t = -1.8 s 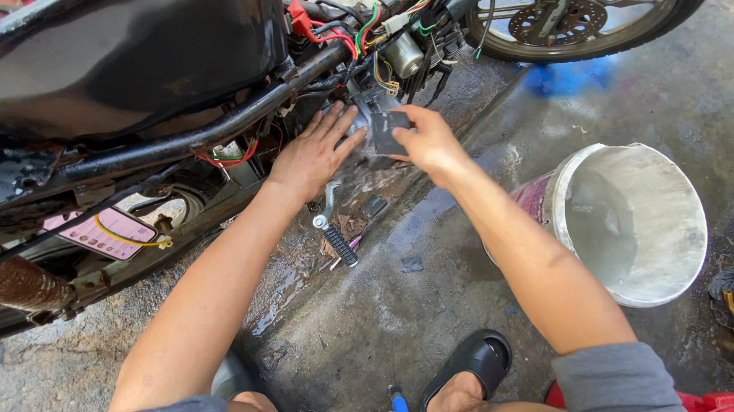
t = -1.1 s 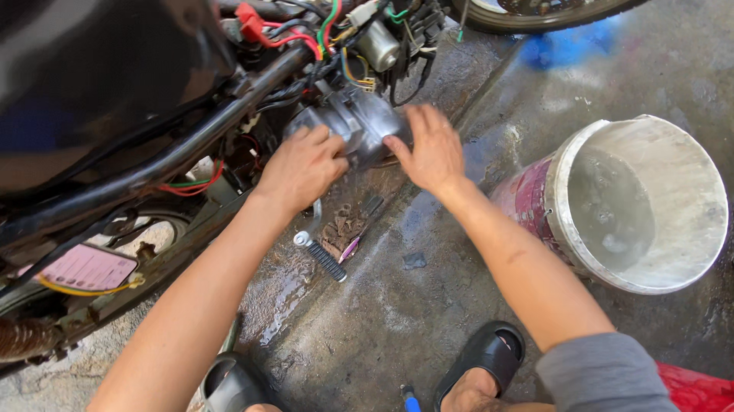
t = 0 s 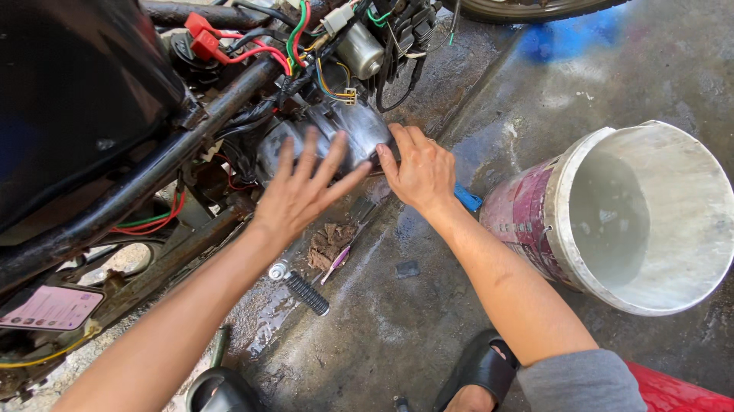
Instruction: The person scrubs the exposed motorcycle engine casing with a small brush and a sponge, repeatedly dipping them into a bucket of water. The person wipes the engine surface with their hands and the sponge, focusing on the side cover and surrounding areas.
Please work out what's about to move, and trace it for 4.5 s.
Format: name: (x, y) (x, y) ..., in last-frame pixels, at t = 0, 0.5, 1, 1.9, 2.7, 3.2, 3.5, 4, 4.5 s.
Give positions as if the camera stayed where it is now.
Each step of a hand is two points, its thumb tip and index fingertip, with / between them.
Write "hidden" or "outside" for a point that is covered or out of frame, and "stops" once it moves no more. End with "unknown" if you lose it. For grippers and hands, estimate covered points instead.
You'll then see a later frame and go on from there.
left hand: (325, 189)/(370, 167) (321, 189)/(368, 170) (337, 169)/(374, 155) (318, 221)/(322, 220) (295, 264)/(290, 261) (282, 263)/(282, 261) (288, 261)/(282, 259) (289, 269)/(283, 258) (284, 263)/(281, 261)
right hand: (379, 147)/(391, 128) (378, 148)/(390, 128) (379, 147)/(389, 127) (361, 201)/(315, 222) (352, 227)/(369, 221) (325, 190)/(323, 187) (319, 190)/(320, 191) (308, 193)/(320, 183) (300, 205)/(307, 202)

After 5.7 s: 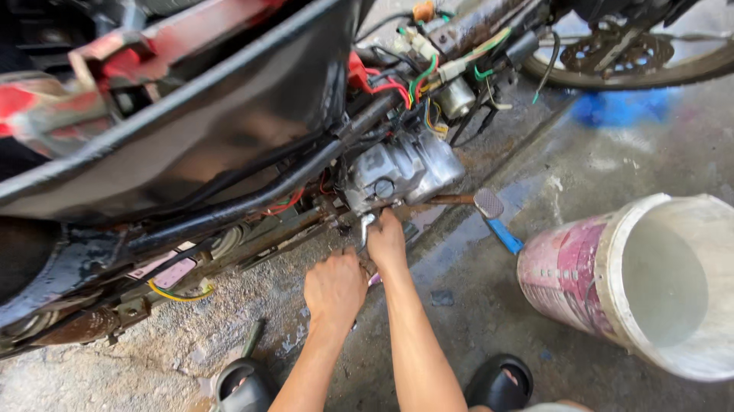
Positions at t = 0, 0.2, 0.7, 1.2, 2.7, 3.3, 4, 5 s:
right hand: (375, 226)/(374, 217) (375, 225)/(377, 210) (372, 229)/(388, 206) (377, 236)/(377, 228) (376, 223)/(390, 211) (375, 236)/(394, 210) (373, 225)/(389, 210) (515, 265)/(505, 251)

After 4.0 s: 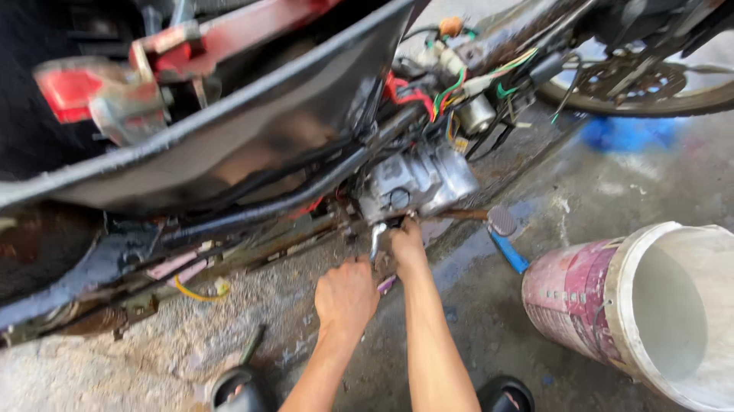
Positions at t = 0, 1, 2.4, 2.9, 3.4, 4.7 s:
dark gray abrasive sponge pad: hidden (540, 266) (440, 234) (392, 241) (404, 221) (397, 213)
left hand: (368, 282)/(361, 274) (365, 274)/(364, 269) (372, 266)/(361, 264) stops
right hand: (384, 230)/(400, 216) (528, 280)/(518, 266) (441, 235)/(428, 221) (402, 218)/(387, 229) (391, 210)/(395, 216) (403, 206)/(406, 207)

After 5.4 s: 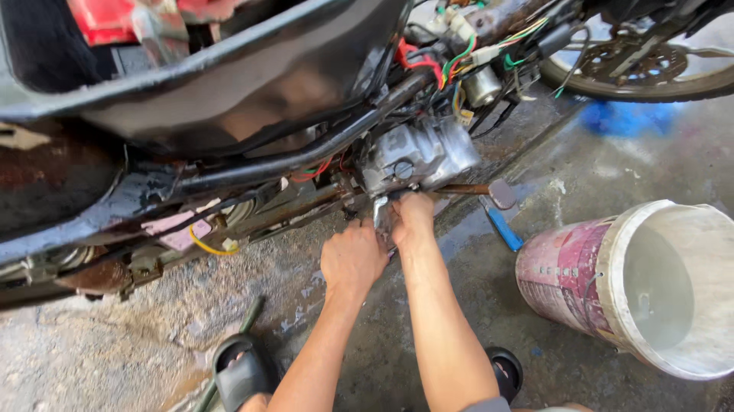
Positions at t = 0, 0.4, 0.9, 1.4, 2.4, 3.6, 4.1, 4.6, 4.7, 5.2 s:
dark gray abrasive sponge pad: (395, 199) (408, 193) (410, 201) (395, 202) hidden hidden hidden hidden hidden hidden
right hand: (402, 197)/(404, 190) (402, 191)/(407, 191) (408, 207)/(405, 208) (396, 202)/(397, 212) (395, 210)/(395, 220) (404, 204)/(395, 213) (395, 211)/(394, 218) (392, 208)/(393, 213) (398, 210)/(400, 218) (403, 206)/(399, 219)

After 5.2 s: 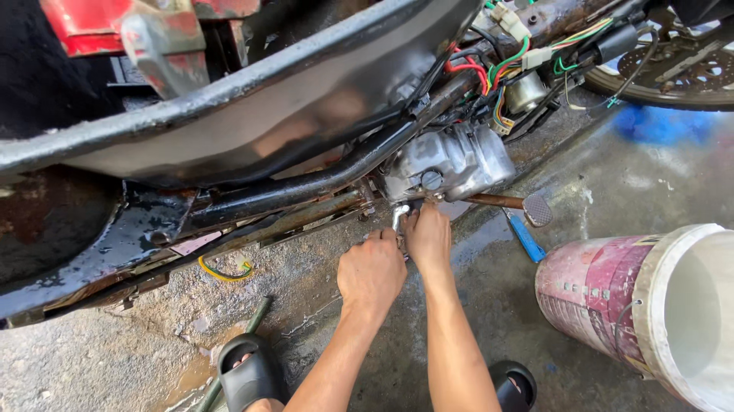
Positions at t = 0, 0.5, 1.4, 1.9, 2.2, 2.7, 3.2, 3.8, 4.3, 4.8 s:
dark gray abrasive sponge pad: hidden hidden (629, 239) (658, 262) (674, 275) (509, 156) (527, 177) (525, 178) (527, 181) (473, 203)
left hand: (392, 253)/(386, 246) (392, 253)/(385, 246) (393, 248)/(386, 243) (399, 245)/(385, 244) (396, 247)/(382, 245) (409, 252)/(415, 216) (397, 191)/(466, 179) (417, 184)/(468, 179) (420, 183)/(468, 176) (464, 213)/(463, 198)
right hand: (420, 211)/(415, 224) (408, 211)/(408, 219) (646, 254)/(631, 262) (658, 352)/(644, 341) (671, 259)/(678, 270) (522, 161)/(508, 144) (543, 178)/(537, 164) (541, 178)/(531, 166) (540, 183)/(534, 169) (470, 204)/(473, 196)

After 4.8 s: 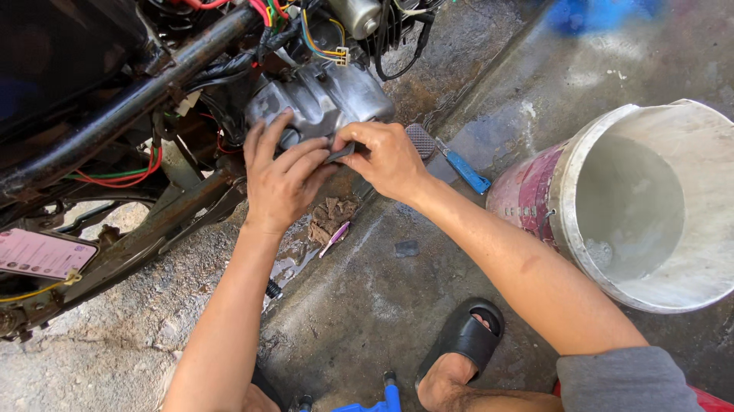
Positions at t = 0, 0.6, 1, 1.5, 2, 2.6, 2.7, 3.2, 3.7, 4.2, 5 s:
left hand: (339, 165)/(328, 150) (314, 191)/(316, 192) (293, 189)/(307, 180) (293, 182)/(324, 170) (295, 197)/(322, 166) (310, 214)/(317, 166) (310, 211)/(322, 165) (283, 212)/(307, 178) (297, 190)/(327, 165) (287, 201)/(325, 169) (291, 203)/(319, 178)
right hand: (336, 155)/(333, 146) (358, 128)/(359, 97) (359, 125)/(363, 102) (357, 122)/(365, 99) (355, 120)/(363, 99) (357, 119)/(365, 96) (358, 122)/(363, 98) (357, 121)/(364, 94) (353, 126)/(362, 96) stops

